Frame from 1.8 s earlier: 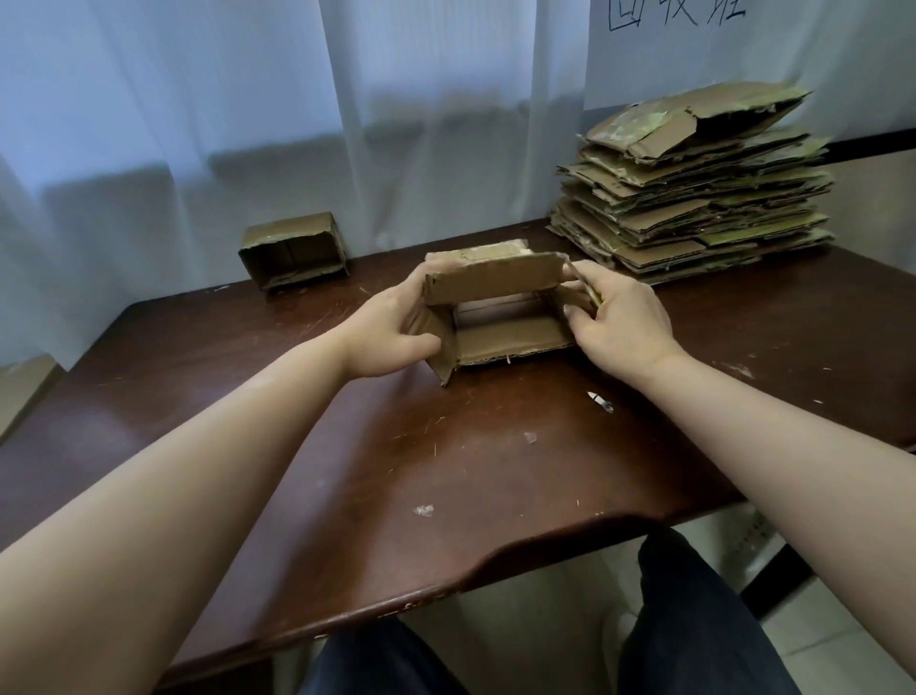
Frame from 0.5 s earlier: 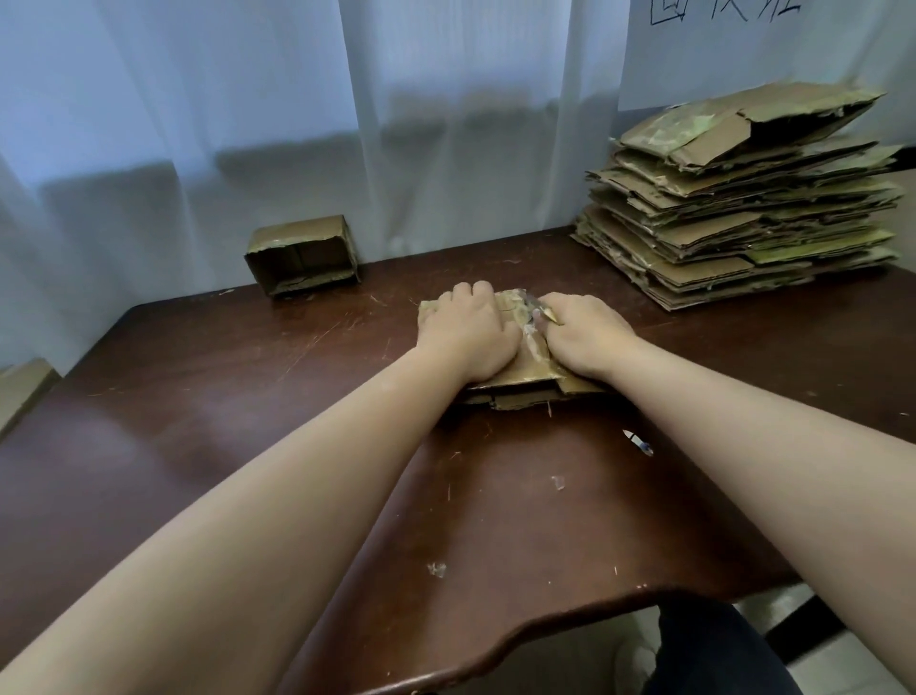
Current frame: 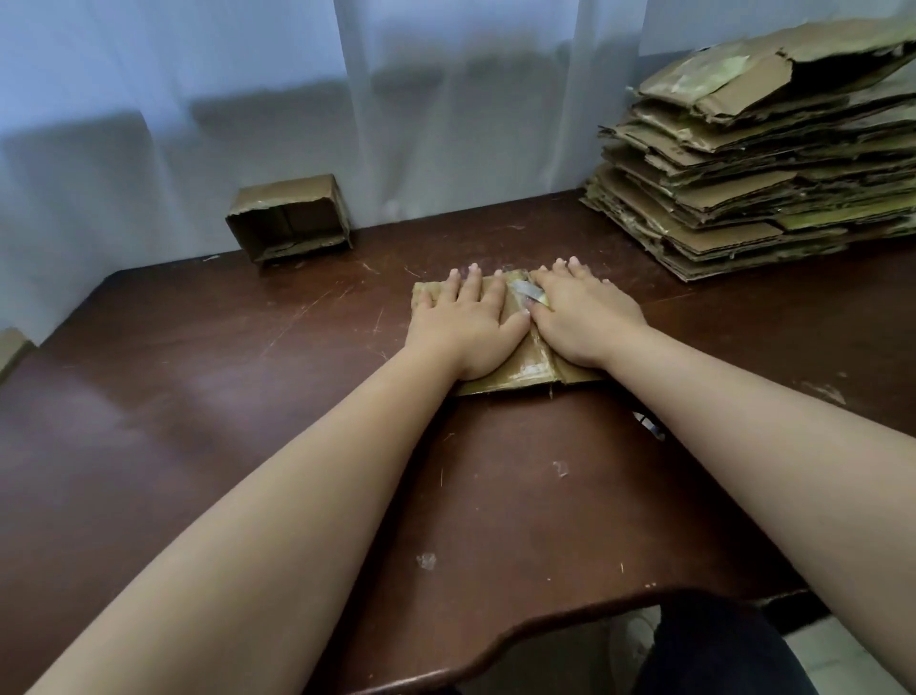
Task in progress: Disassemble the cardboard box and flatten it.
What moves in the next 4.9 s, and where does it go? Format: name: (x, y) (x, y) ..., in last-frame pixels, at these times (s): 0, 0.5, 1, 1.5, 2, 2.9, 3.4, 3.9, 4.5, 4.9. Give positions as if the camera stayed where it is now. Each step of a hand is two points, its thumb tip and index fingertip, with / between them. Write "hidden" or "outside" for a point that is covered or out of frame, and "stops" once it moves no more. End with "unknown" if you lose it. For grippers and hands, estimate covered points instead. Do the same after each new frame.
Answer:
taped brown cardboard box: (521, 338) (513, 333) (511, 327) (489, 331) (467, 357) (569, 103) (736, 15) (683, 174) (694, 161) (721, 91)
yellow utility knife: (535, 295) (525, 301) (537, 281) (605, 275) (567, 321) outside outside (818, 100) (825, 94) (892, 9)
left hand: (522, 308)/(499, 269) (516, 320)/(484, 272) (504, 307)/(476, 267) (441, 255)/(401, 234) (427, 380)/(399, 283) (574, 10)/outside outside (748, 120)/(714, 101) (756, 112)/(696, 117) (782, 52)/(726, 62)
right hand: (528, 295)/(538, 265) (516, 302)/(514, 272) (529, 283)/(533, 247) (597, 271)/(615, 299) (506, 346)/(577, 307) (726, 2)/outside outside (808, 88)/(799, 112) (821, 85)/(810, 97) outside

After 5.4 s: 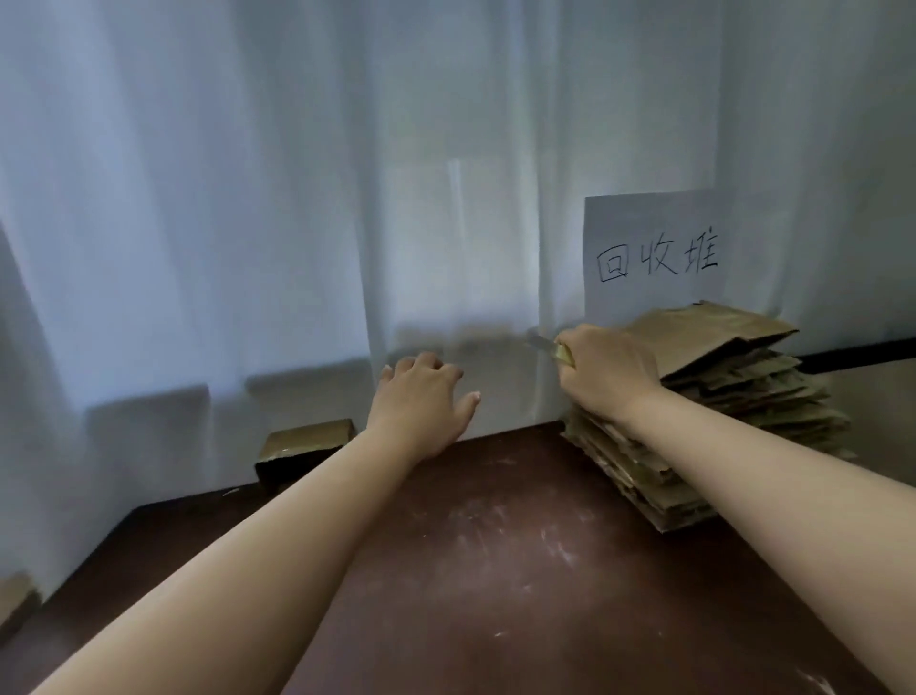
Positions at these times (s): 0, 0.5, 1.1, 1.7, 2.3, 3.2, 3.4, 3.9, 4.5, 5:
small cardboard box with white label: (305, 453) (305, 453) (305, 457) (440, 539) (497, 566) (488, 561) (490, 560) (488, 558) (490, 556) (478, 559)
yellow utility knife: (554, 348) (370, 452) (417, 467) (527, 502) (601, 581) (557, 542) (554, 537) (543, 579) (547, 635) (601, 596)
left hand: (476, 389)/(459, 368) (299, 486)/(290, 453) (331, 467)/(310, 442) (396, 542)/(404, 524) (546, 542)/(528, 482) (516, 532)/(519, 487) (517, 534)/(521, 486) (516, 532)/(520, 488) (525, 543)/(525, 495) (498, 563)/(514, 539)
right hand: (568, 349)/(565, 358) (375, 452)/(380, 459) (417, 464)/(419, 469) (519, 503)/(522, 521) (605, 574)/(603, 583) (552, 532)/(558, 543) (550, 527)/(555, 537) (532, 564)/(541, 587) (537, 630)/(549, 647) (586, 584)/(589, 579)

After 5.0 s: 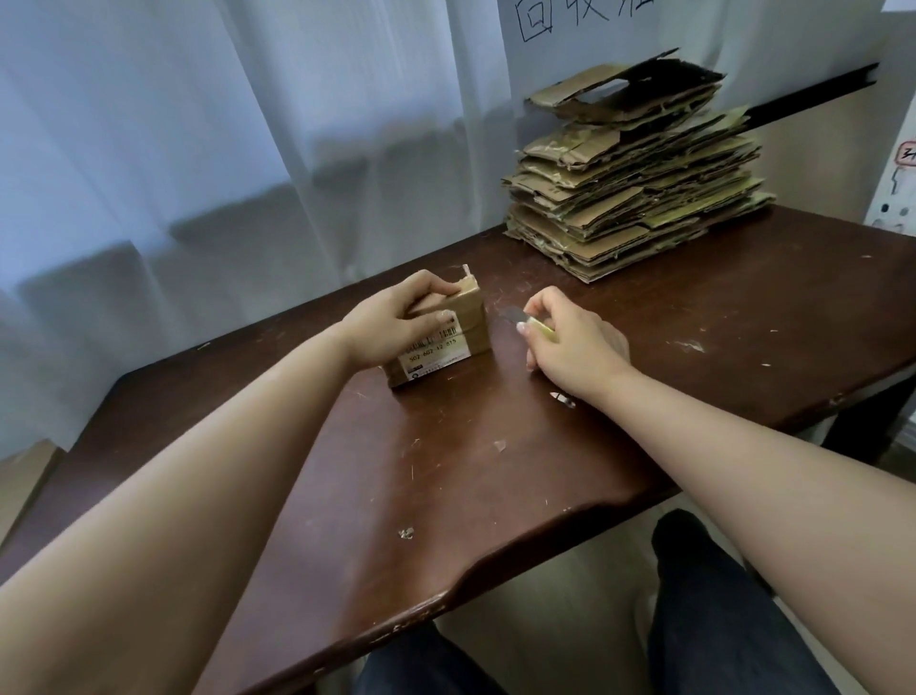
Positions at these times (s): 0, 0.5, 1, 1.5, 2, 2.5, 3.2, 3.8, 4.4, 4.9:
small cardboard box with white label: (437, 331) (438, 332) (436, 333) (435, 333) (428, 333) (406, 333) (435, 322) (435, 322) (434, 323) (431, 329)
yellow utility knife: (535, 325) (501, 320) (503, 325) (503, 326) (510, 327) (506, 326) (497, 319) (491, 322) (493, 339) (510, 314)
left hand: (446, 319)/(458, 298) (447, 304)/(458, 292) (432, 320)/(456, 295) (431, 316)/(456, 295) (427, 320)/(443, 280) (415, 332)/(439, 295) (473, 285)/(461, 272) (472, 287)/(461, 271) (478, 288)/(458, 279) (421, 355)/(424, 302)
right hand: (522, 319)/(525, 316) (511, 320)/(505, 312) (514, 324)/(512, 315) (514, 325)/(512, 319) (520, 326)/(519, 318) (512, 324)/(518, 319) (505, 321)/(509, 316) (501, 324)/(503, 320) (504, 342)/(505, 332) (514, 319)/(518, 309)

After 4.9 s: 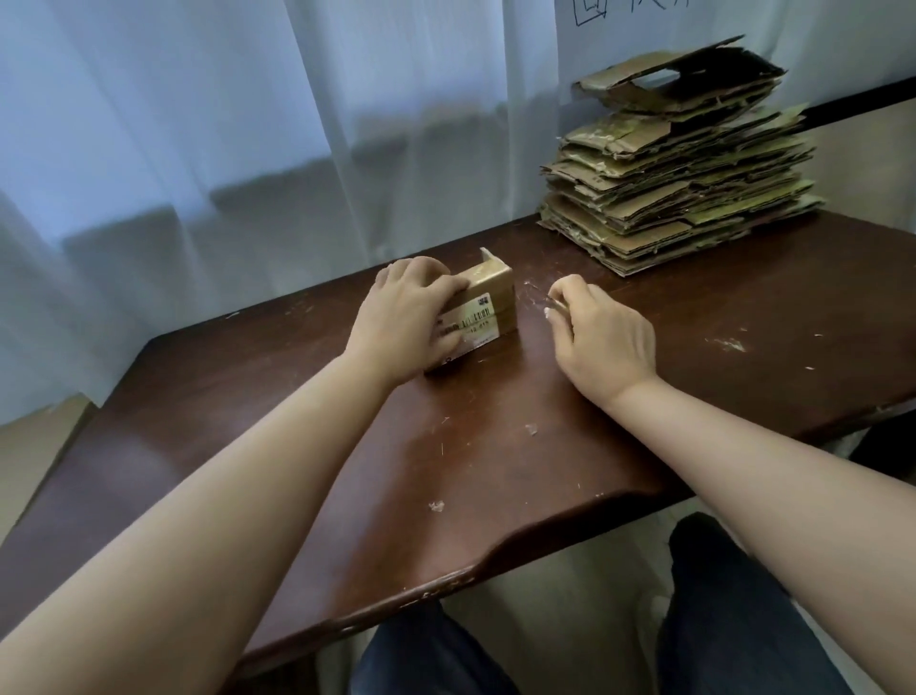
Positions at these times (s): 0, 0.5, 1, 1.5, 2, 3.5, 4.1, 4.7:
small cardboard box with white label: (465, 310) (456, 302) (453, 304) (455, 312) (465, 307) (510, 341) (505, 347) (512, 333)
yellow utility knife: (548, 299) (542, 313) (503, 315) (485, 362) (500, 285) (522, 311) (517, 327) (569, 263)
left hand: (454, 335)/(460, 282) (430, 330)/(430, 309) (431, 283)/(424, 254) (436, 286)/(428, 280) (433, 307)/(434, 285) (498, 337)/(476, 301) (503, 339)/(487, 301) (452, 301)/(431, 277)
right hand: (552, 305)/(556, 295) (547, 313)/(548, 304) (495, 310)/(502, 305) (474, 357)/(472, 360) (461, 296)/(514, 251) (517, 312)/(516, 280) (511, 327)/(504, 295) (560, 265)/(561, 258)

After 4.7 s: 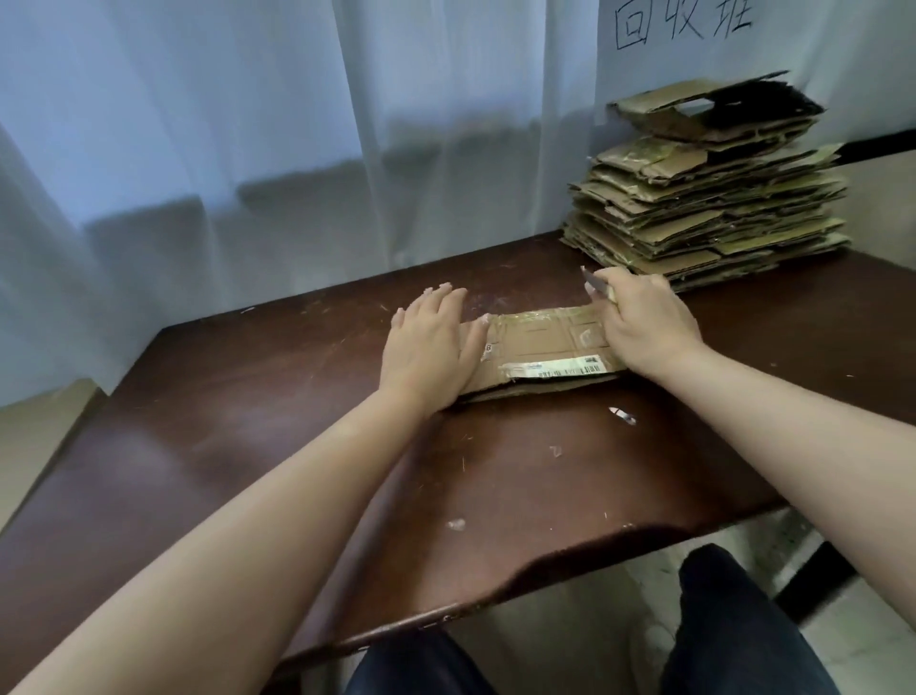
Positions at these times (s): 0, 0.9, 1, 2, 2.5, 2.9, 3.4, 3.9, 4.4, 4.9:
small cardboard box with white label: (538, 351) (556, 277) (581, 240) (694, 115) (685, 165) (674, 182) (673, 184) (675, 189) (676, 171) (691, 143)
yellow utility knife: (601, 285) (647, 281) (680, 243) (780, 53) (729, 140) (707, 157) (707, 164) (707, 169) (722, 168) (759, 139)
left hand: (482, 314)/(460, 288) (533, 301)/(471, 259) (554, 269)/(499, 216) (683, 103)/(640, 92) (695, 153)/(675, 135) (688, 174)/(661, 155) (698, 177)/(662, 160) (694, 183)/(663, 163) (697, 176)/(674, 170) (714, 164)/(675, 165)
right hand: (592, 286)/(592, 279) (629, 273)/(677, 241) (660, 234)/(718, 201) (784, 66)/(780, 79) (726, 139)/(710, 153) (711, 153)/(696, 143) (708, 159)/(699, 151) (711, 165)/(705, 148) (722, 167)/(712, 151) (761, 136)/(746, 141)

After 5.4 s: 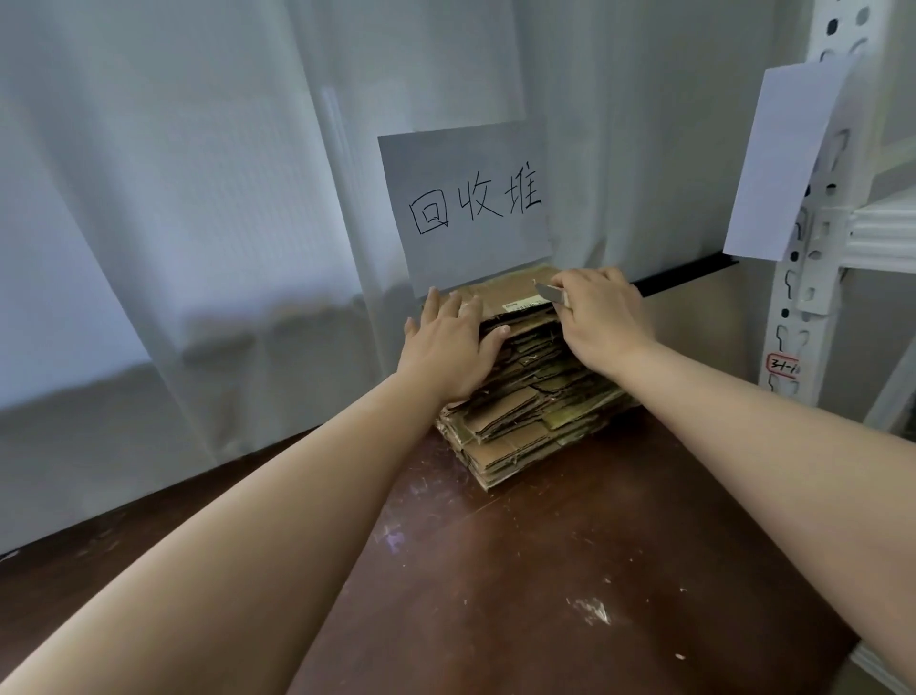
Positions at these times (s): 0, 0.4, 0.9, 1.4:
yellow utility knife: (555, 295) (514, 345) (350, 569) (351, 620)
left hand: (501, 323)/(475, 291) (404, 389)/(382, 346) (222, 627)/(206, 559) (230, 664)/(217, 591)
right hand: (559, 292)/(554, 283) (508, 346)/(526, 332) (359, 596)/(361, 547) (330, 632)/(349, 588)

